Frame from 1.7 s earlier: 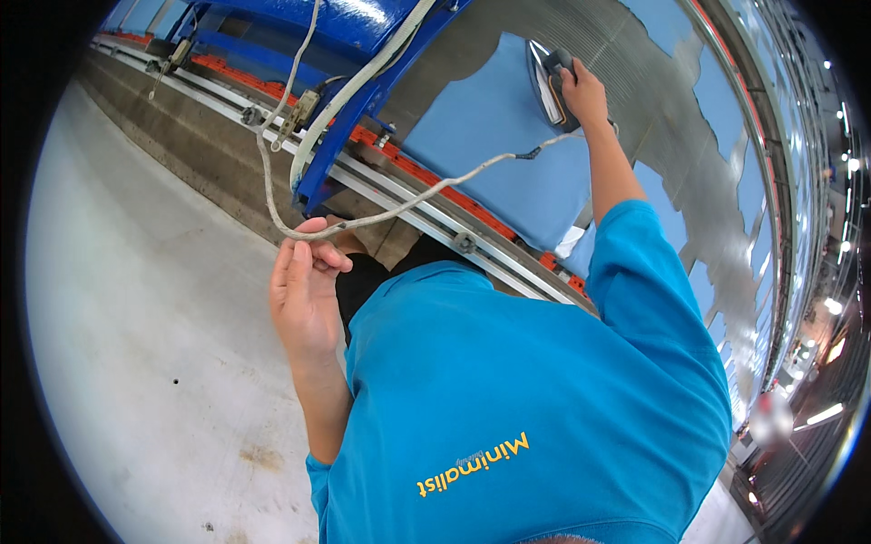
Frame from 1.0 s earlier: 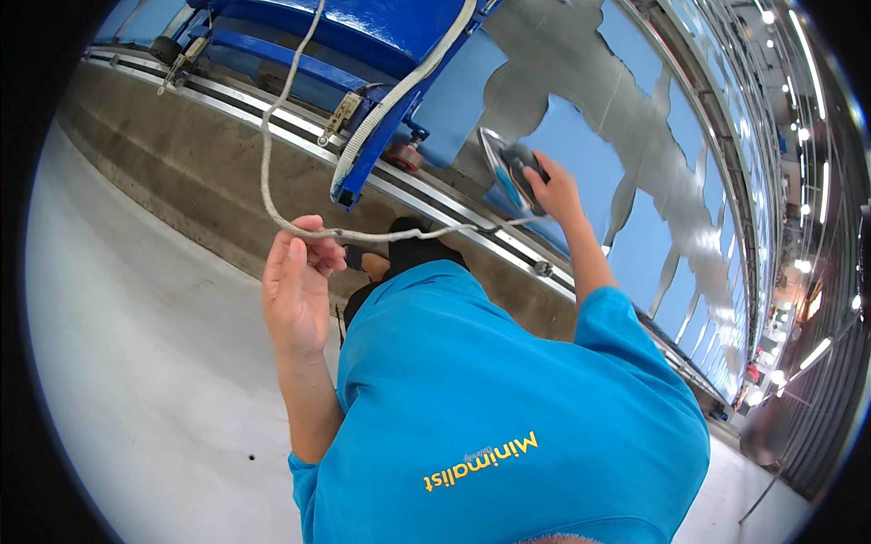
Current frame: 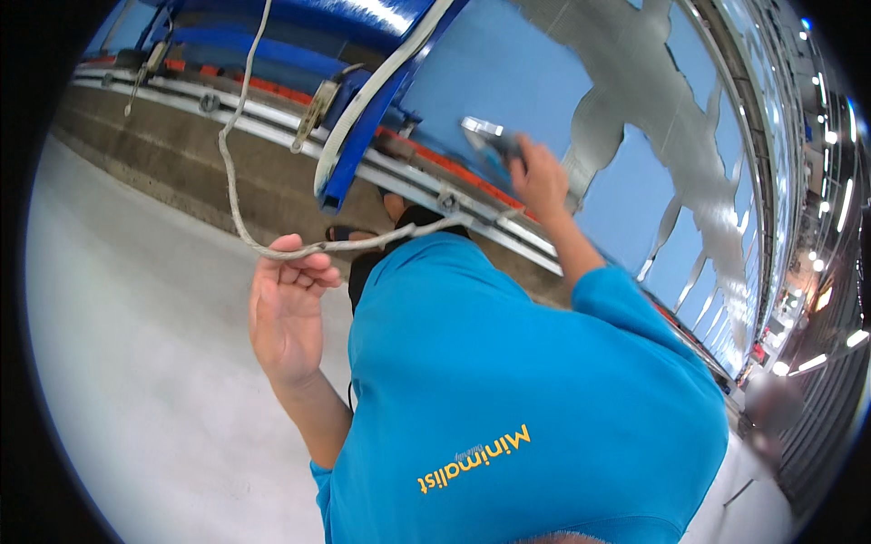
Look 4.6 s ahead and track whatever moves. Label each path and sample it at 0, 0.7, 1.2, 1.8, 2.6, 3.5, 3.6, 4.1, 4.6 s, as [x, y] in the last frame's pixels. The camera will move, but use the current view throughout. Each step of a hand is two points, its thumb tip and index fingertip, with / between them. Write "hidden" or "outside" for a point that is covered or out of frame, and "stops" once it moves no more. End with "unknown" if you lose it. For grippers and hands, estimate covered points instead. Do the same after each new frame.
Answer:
grey and teal clothes iron: [495, 150] [523, 74] [425, 72] [393, 17] outside outside outside outside outside
white iron power cord with plug: [293, 254] [307, 216] [170, 184] [163, 171] [136, 104] [98, 107] [97, 109] [96, 118] [111, 110]
left hand: [254, 288]/[291, 236] [276, 246]/[311, 201] [143, 206]/[174, 170] [141, 192]/[170, 160] [116, 120]/[143, 95] [82, 121]/[100, 100] [82, 123]/[100, 102] [82, 131]/[100, 112] [96, 124]/[115, 104]
right hand: [515, 160]/[522, 138] [532, 65]/[542, 55] [437, 57]/[448, 39] [400, 6]/outside outside outside outside outside outside

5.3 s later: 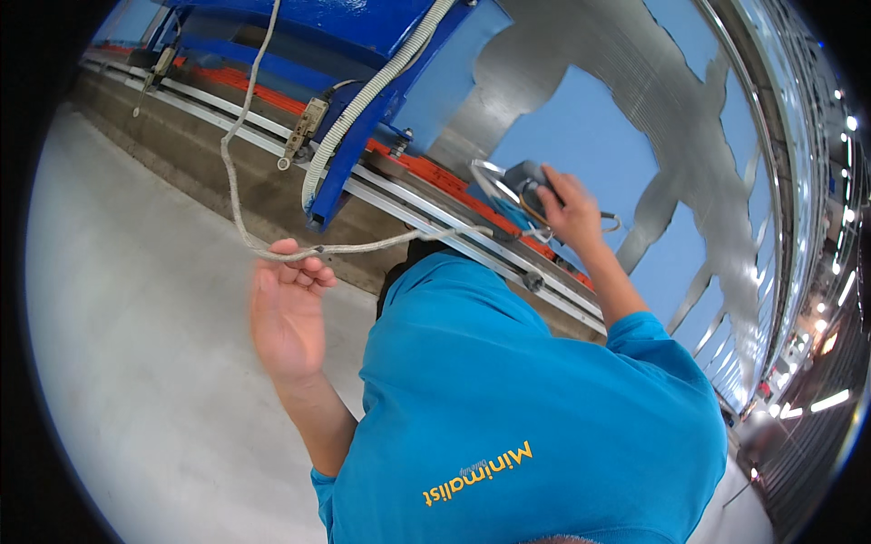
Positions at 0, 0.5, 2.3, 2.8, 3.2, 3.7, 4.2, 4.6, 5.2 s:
grey and teal clothes iron: [514, 196] [506, 45] [471, 77] [478, 68] [454, 147] [507, 108] [451, 108] [457, 46] [424, 134]
white iron power cord with plug: [293, 256] [327, 289] [256, 256] [249, 244] [248, 232] [278, 263] [261, 261] [259, 247] [272, 224]
left hand: [255, 278]/[284, 240] [295, 319]/[315, 277] [237, 264]/[251, 245] [230, 255]/[244, 234] [227, 241]/[239, 222] [259, 265]/[279, 253] [238, 264]/[258, 255] [242, 259]/[261, 237] [252, 234]/[269, 218]
right hand: [540, 192]/[545, 169] [511, 28]/[515, 11] [483, 70]/[491, 54] [488, 61]/[496, 44] [475, 139]/[478, 119] [519, 99]/[528, 83] [466, 102]/[471, 85] [463, 34]/[470, 20] [441, 131]/[443, 113]

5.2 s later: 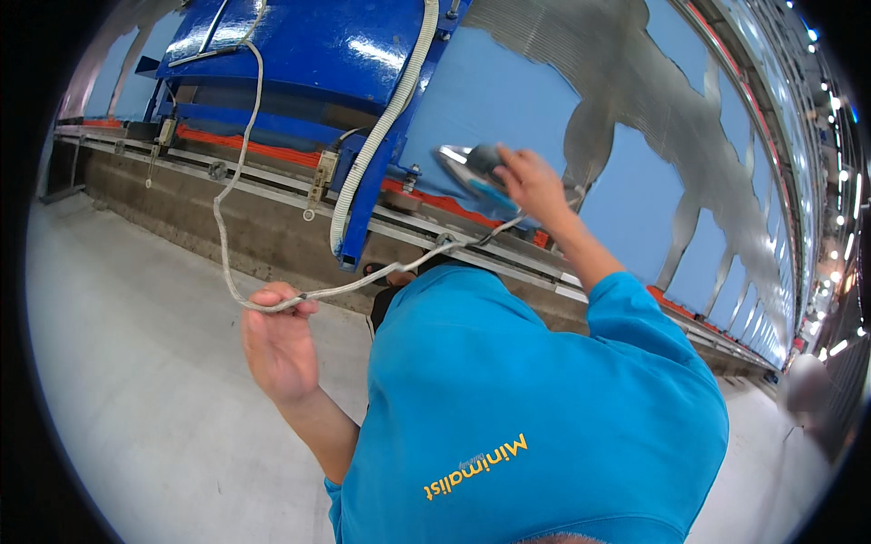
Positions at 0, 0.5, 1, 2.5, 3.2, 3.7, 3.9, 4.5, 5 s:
grey and teal clothes iron: [479, 175] [519, 114] [498, 149] [485, 55] [456, 142] [438, 54] [440, 59] [440, 89] [444, 119]
white iron power cord with plug: [280, 307] [336, 339] [240, 314] [274, 225] [266, 252] [255, 237] [254, 239] [262, 205] [257, 165]
left hand: [251, 321]/[274, 299] [305, 352]/[331, 328] [214, 322]/[238, 307] [248, 234]/[276, 218] [238, 264]/[255, 244] [235, 250]/[253, 228] [233, 253]/[251, 232] [244, 213]/[266, 197] [235, 174]/[257, 157]
right hand: [499, 170]/[500, 147] [533, 107]/[537, 89] [514, 145]/[517, 123] [497, 49]/[501, 34] [474, 139]/[473, 121] [437, 38]/[442, 25] [440, 47]/[446, 36] [453, 81]/[453, 66] [461, 120]/[462, 104]

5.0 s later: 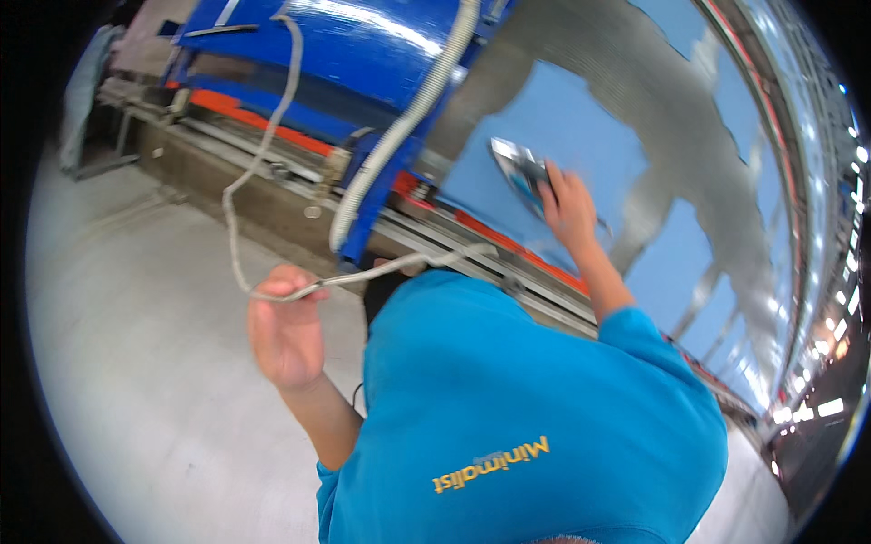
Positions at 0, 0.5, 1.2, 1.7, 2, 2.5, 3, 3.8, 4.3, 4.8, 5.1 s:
grey and teal clothes iron: [527, 177] [557, 191] [522, 251] [569, 263] [539, 201] [518, 112] [486, 176] [452, 128] [517, 190] [538, 213] [317, 162]
white iron power cord with plug: [291, 296] [149, 93] outside [307, 30] [333, 44] [325, 43] [315, 39] [322, 35] [295, 33] [132, 285] [119, 236]
left hand: [260, 308]/[290, 286] [185, 62]/[190, 14] outside [312, 12]/[310, 33] [326, 18]/[317, 34] [323, 17]/[315, 31] [312, 21]/[306, 31] [320, 23]/[321, 32] [285, 24]/[306, 24] [100, 264]/[108, 247] [106, 222]/[117, 211]
right hand: [547, 185]/[552, 165] [559, 207]/[560, 201] [548, 262]/[550, 256] [586, 260]/[585, 252] [544, 202]/[552, 198] [529, 113]/[537, 106] [485, 180]/[495, 165] [456, 126]/[465, 113] [534, 189]/[531, 193] [600, 225]/[570, 215] [340, 151]/[319, 151]

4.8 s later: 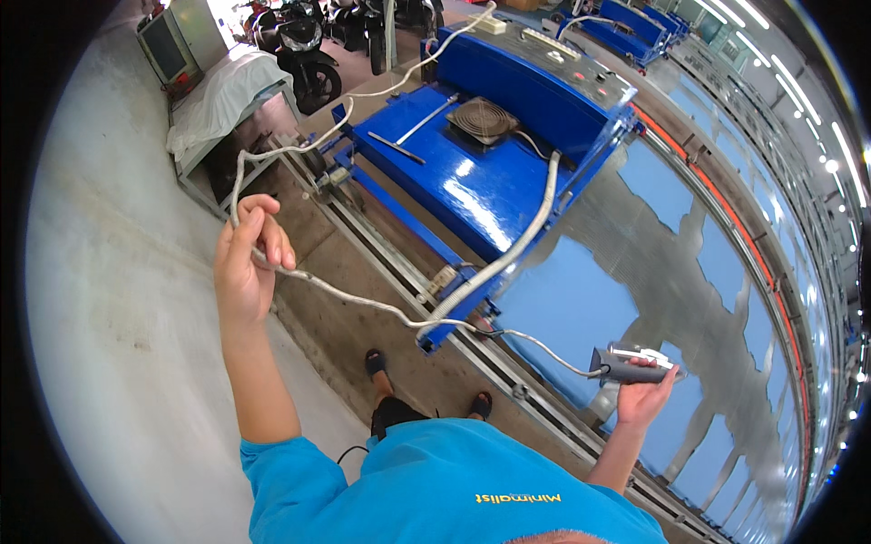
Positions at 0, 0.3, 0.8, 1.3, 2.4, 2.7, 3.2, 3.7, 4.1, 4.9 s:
grey and teal clothes iron: [631, 364] [535, 277] [362, 177] [283, 77] [286, 61] [274, 76] [288, 87] [289, 92] [289, 99] [326, 38]
white iron power cord with plug: [272, 265] [236, 218] [245, 153] [233, 83] [307, 48] [304, 63] [330, 78] [372, 133] [355, 93] [359, 55]
left hand: [255, 206]/[277, 203] [235, 191]/[251, 194] [244, 156]/[262, 153] [234, 84]/[245, 78] [309, 58]/[311, 65] [356, 37]/[359, 44] [451, 30]/[463, 34] [517, 56]/[522, 60] outside [361, 52]/[365, 55]
right hand: [676, 367]/[656, 363] [574, 272]/[547, 268] [367, 170]/[367, 169] [265, 84]/[267, 85] [290, 58]/[291, 61] [278, 73]/[279, 76] [288, 85]/[287, 88] [293, 89]/[292, 92] [289, 96]/[288, 98] [315, 39]/[312, 40]

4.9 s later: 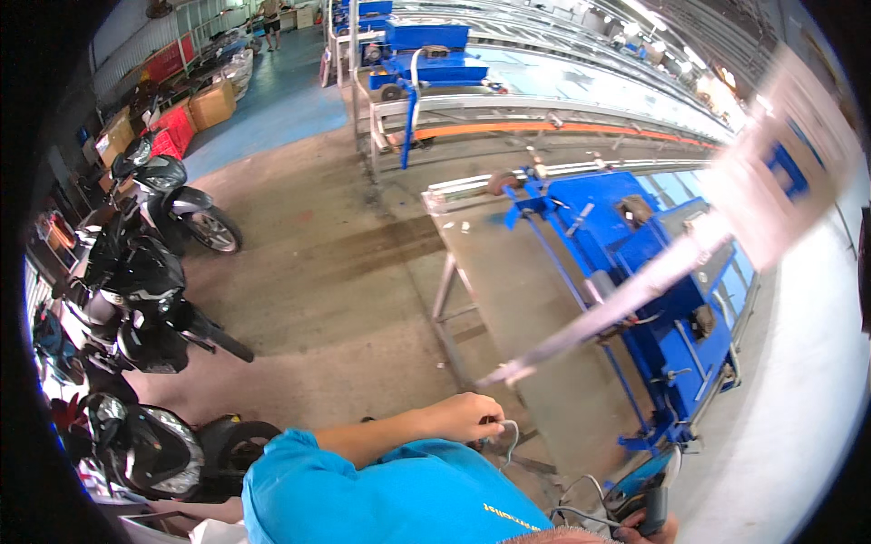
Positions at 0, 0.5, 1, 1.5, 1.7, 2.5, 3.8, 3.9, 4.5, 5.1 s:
grey and teal clothes iron: [648, 492] [404, 289] [318, 136] [333, 111] [331, 98] [323, 49] [384, 12] [383, 13] [388, 31] [393, 35]
white iron power cord with plug: [513, 438] [354, 335] [285, 207] [254, 136] [255, 113] [275, 72] [389, 15] [393, 15] [412, 13] [424, 37]
left hand: [501, 432]/[500, 424] [307, 316]/[306, 312] [226, 186]/[221, 188] [225, 117]/[224, 120] [240, 91]/[239, 94] [264, 62]/[264, 64] outside outside outside [404, 20]/[408, 21]
right hand: [631, 523]/[631, 529] [387, 314]/[395, 312] [305, 149]/[311, 151] [327, 110]/[328, 111] [329, 96]/[329, 98] [324, 47]/[321, 51] [378, 12]/[378, 13] [376, 13]/[378, 13] [389, 31]/[389, 32] [395, 32]/[393, 35]

